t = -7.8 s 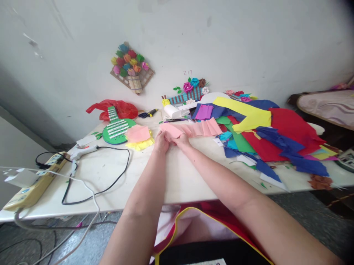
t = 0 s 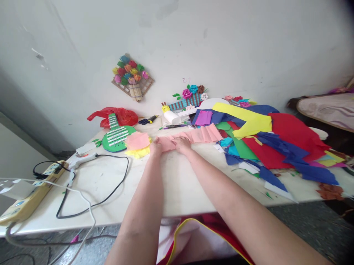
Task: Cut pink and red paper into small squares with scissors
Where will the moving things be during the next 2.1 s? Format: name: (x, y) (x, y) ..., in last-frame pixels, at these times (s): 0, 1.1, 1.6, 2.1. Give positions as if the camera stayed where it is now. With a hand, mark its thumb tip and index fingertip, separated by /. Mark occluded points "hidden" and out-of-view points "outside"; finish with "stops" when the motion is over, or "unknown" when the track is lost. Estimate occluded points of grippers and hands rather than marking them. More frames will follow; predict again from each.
right hand: (175, 144)/(170, 140) (175, 142)/(173, 141) (176, 142)/(172, 137) (172, 138)/(169, 133)

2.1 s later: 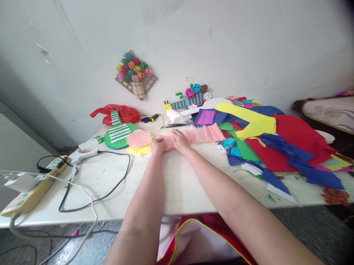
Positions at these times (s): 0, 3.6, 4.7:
left hand: (163, 145)/(163, 140) (168, 138)/(164, 139) (169, 135)/(166, 136)
right hand: (174, 137)/(171, 132) (168, 150)/(167, 138) (171, 145)/(168, 132)

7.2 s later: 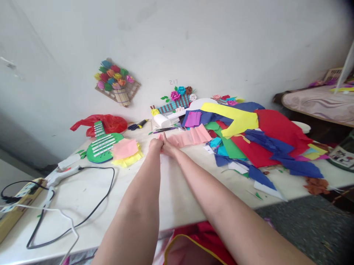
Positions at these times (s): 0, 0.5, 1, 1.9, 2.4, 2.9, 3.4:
long pink crepe paper strip: (185, 138) (185, 138) (184, 138) (185, 138) (176, 146) stops
left hand: (164, 142)/(163, 143) (164, 140)/(163, 141) (162, 141)/(163, 142) (165, 138)/(164, 139) (168, 140)/(168, 140) (169, 140)/(169, 142) (171, 142)/(169, 140)

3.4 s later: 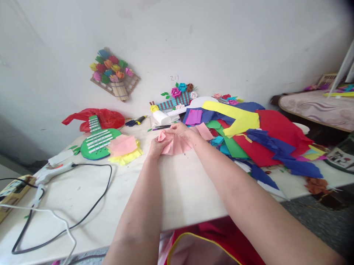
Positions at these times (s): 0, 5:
long pink crepe paper strip: (177, 144) (166, 137)
left hand: (172, 139)/(169, 137) (156, 135)/(152, 135)
right hand: (166, 131)/(173, 134) (174, 128)/(173, 136)

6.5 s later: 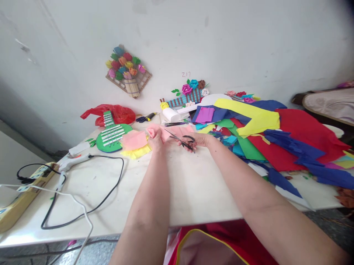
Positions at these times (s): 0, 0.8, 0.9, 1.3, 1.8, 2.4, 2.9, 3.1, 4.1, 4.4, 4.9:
right hand: (177, 139)/(179, 146) (173, 139)/(174, 145) (172, 139)/(174, 145) (171, 139)/(174, 145) (173, 139)/(174, 145) (172, 140)/(173, 145) stops

